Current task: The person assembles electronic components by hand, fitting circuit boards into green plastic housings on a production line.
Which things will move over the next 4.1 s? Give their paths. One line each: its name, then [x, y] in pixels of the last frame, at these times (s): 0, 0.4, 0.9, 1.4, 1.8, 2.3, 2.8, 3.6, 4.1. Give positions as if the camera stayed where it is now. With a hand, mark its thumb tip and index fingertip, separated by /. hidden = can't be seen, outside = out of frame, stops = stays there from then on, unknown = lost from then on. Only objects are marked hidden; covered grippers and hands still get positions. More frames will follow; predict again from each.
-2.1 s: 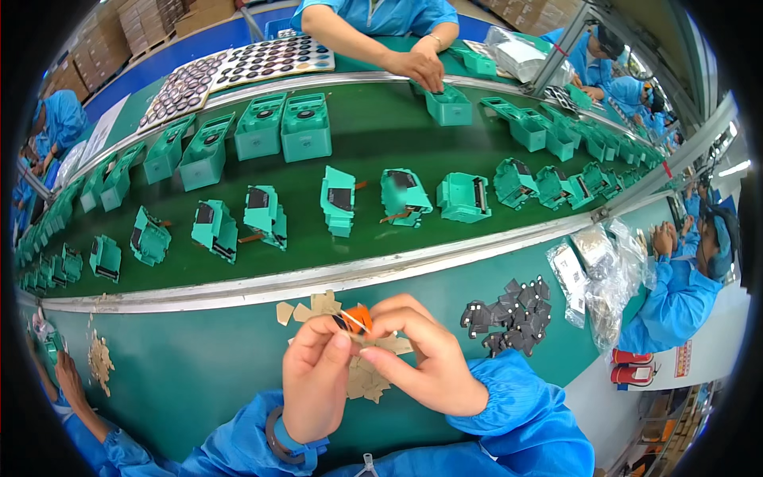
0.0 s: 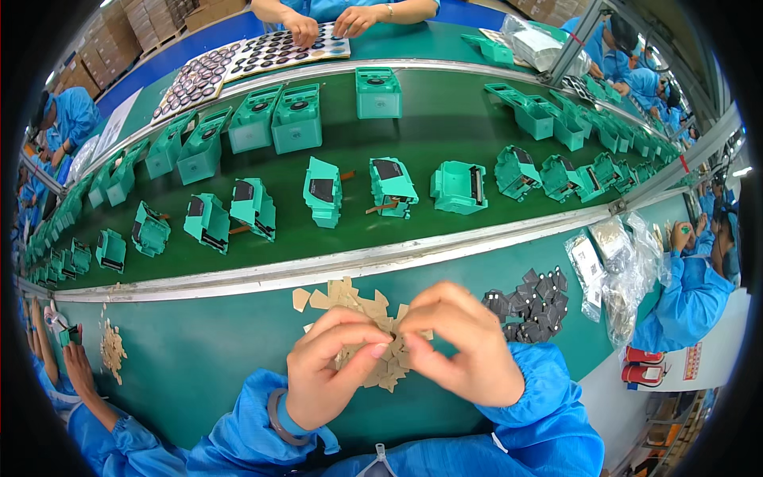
green plastic housing: [458, 187] [458, 187] [458, 187] [462, 229] [441, 345] [441, 352] [451, 348] [466, 341] [467, 335]
black flexible circuit sticker: [395, 336] [382, 368] [417, 354] [461, 149] [467, 206] [471, 307] [480, 307] [487, 302] [498, 298]
left hand: [383, 351]/[385, 336] [370, 372]/[329, 282] [390, 356]/[380, 298] [410, 324]/[423, 268] [447, 366]/[451, 302] [452, 344]/[442, 304] unknown
right hand: [414, 339]/[411, 327] [437, 346]/[421, 340] [442, 349]/[432, 326] [484, 247]/[482, 158] [493, 294]/[511, 236] [458, 325]/[488, 291] [463, 322]/[497, 294] [476, 311]/[510, 296] [481, 309]/[512, 293]

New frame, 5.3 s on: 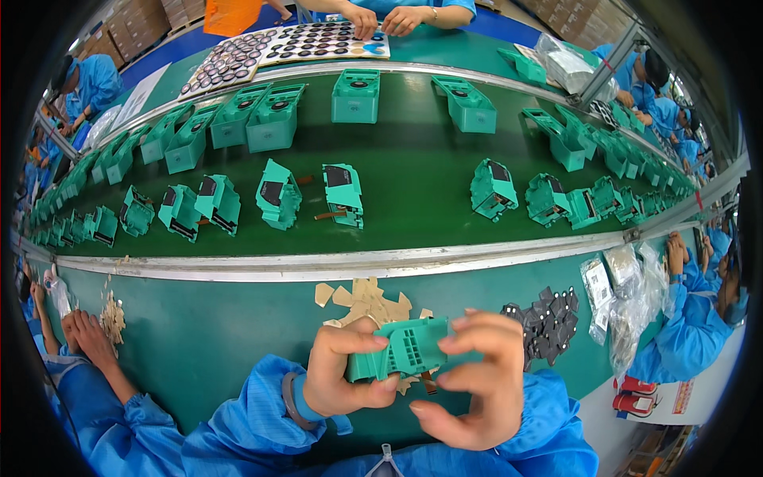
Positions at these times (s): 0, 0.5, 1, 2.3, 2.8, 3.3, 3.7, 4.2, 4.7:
green plastic housing: [402, 349] [422, 368] [434, 366] [456, 357] [416, 199] [419, 170] stops
black flexible circuit sticker: hidden [458, 366] [466, 362] [478, 362] [423, 175] [423, 162] [431, 167] stops
black flexible circuit sticker: hidden hidden hidden hidden hidden [560, 316] [525, 348] [524, 334] [519, 328]
tan backing paper piece: hidden hidden hidden hidden hidden hidden [531, 335] [527, 328] [519, 322]
left hand: [400, 377]/[376, 337] [422, 399]/[410, 357] [433, 396]/[423, 355] [447, 398]/[433, 376] [408, 198]/[408, 177] [420, 212]/[405, 169] [518, 377]/[526, 345] [500, 345]/[510, 331] [506, 343]/[514, 331]
right hand: [417, 396]/[439, 387] [432, 390]/[466, 360] [441, 384]/[468, 357] [473, 351]/[498, 267] [610, 287]/[612, 274] [553, 320]/[564, 309] [539, 363]/[540, 345] [526, 357]/[536, 360] [529, 335]/[536, 318]

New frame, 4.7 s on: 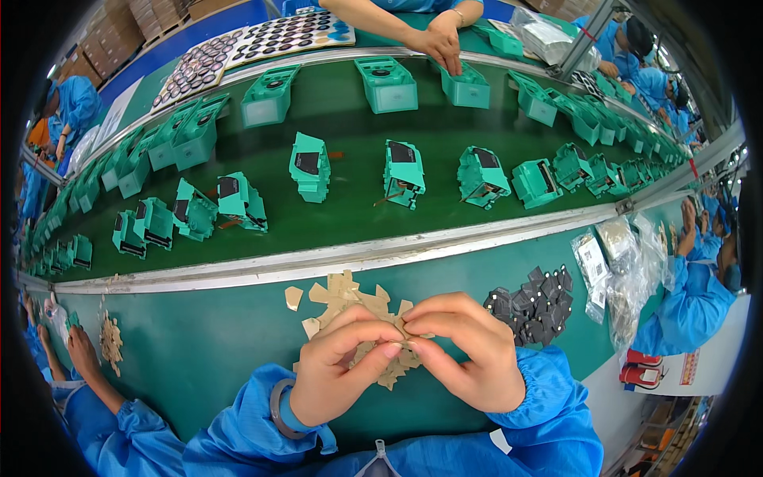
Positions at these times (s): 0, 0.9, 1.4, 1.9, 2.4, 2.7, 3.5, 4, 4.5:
black flexible circuit sticker: [403, 335] [416, 330] [428, 326] [437, 322] [434, 298] [413, 284] [480, 322] [489, 325] [495, 324]
tan backing paper piece: [403, 328] hidden hidden [439, 322] [497, 269] [456, 310] hidden hidden hidden
tan backing paper piece: hidden hidden hidden hidden [429, 312] [419, 298] [481, 316] hidden hidden
left hand: [393, 350]/[399, 337] [406, 344]/[413, 332] [416, 339]/[425, 326] [426, 337]/[434, 321] [421, 319]/[421, 304] [420, 310]/[418, 293] [465, 334]/[470, 318] [474, 338]/[483, 323] [473, 334]/[485, 326]
right hand: [415, 344]/[417, 325] [433, 341]/[428, 328] [443, 332]/[438, 319] [452, 327]/[447, 315] [507, 267]/[509, 257] [466, 312]/[467, 306] [494, 319]/[501, 304] [501, 332]/[499, 318] [509, 328]/[511, 315]

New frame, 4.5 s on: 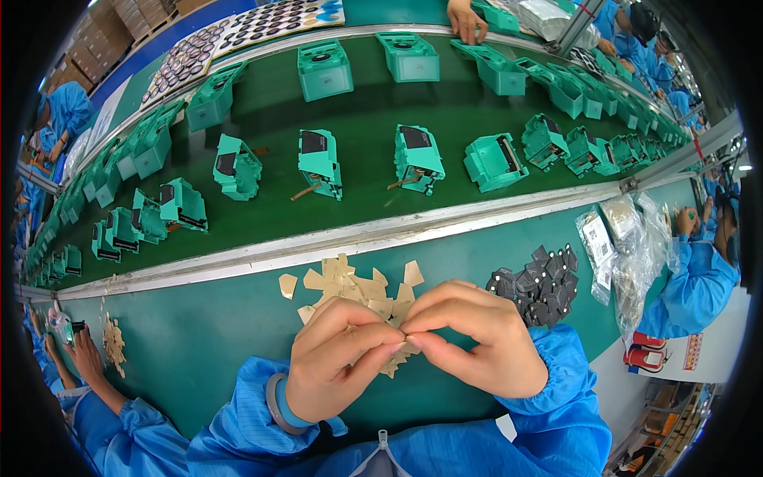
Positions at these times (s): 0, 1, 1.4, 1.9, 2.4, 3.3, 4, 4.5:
green plastic housing: [495, 162] [495, 162] [495, 162] [495, 162] [495, 162] [500, 322] [498, 343] [505, 339]
black flexible circuit sticker: [404, 336] [412, 360] [420, 333] [424, 329] [451, 378] [499, 188] [536, 303] [533, 300]
left hand: [385, 343]/[394, 337] [397, 368]/[378, 307] [408, 349]/[403, 306] [420, 345]/[423, 299] [433, 378]/[447, 280] [470, 324]/[465, 235] [503, 341]/[503, 302] [512, 330]/[503, 296]
right hand: [419, 343]/[417, 330] [448, 317]/[438, 315] [455, 339]/[456, 315] [492, 296]/[494, 281] [453, 372]/[447, 360] [542, 337]/[511, 199] [517, 321]/[547, 293] [515, 314]/[544, 291]

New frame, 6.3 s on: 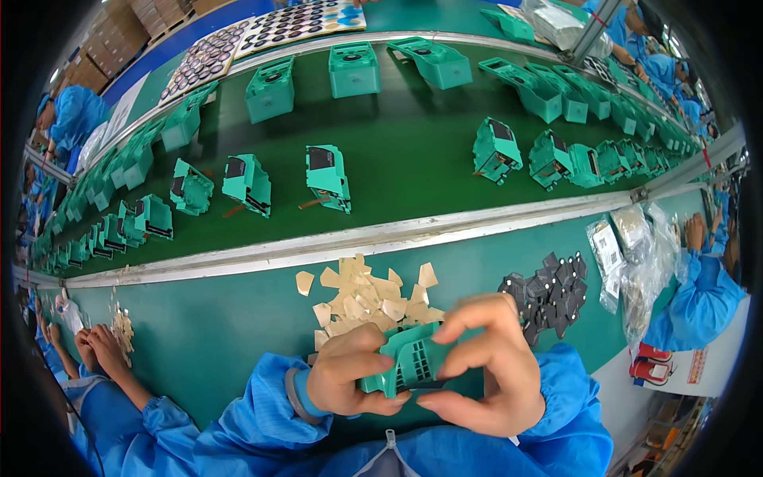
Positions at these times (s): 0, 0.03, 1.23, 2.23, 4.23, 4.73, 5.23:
green plastic housing: [405, 360] [408, 358] [440, 356] [443, 252] hidden hidden hidden
black flexible circuit sticker: [426, 384] [426, 381] [449, 372] [447, 236] hidden hidden hidden
left hand: [412, 398]/[391, 358] [412, 399]/[392, 361] [421, 391]/[405, 369] [414, 266]/[416, 233] unknown
right hand: [420, 401]/[444, 377] [421, 401]/[445, 371] [447, 374]/[462, 358] [667, 231]/[675, 219] unknown

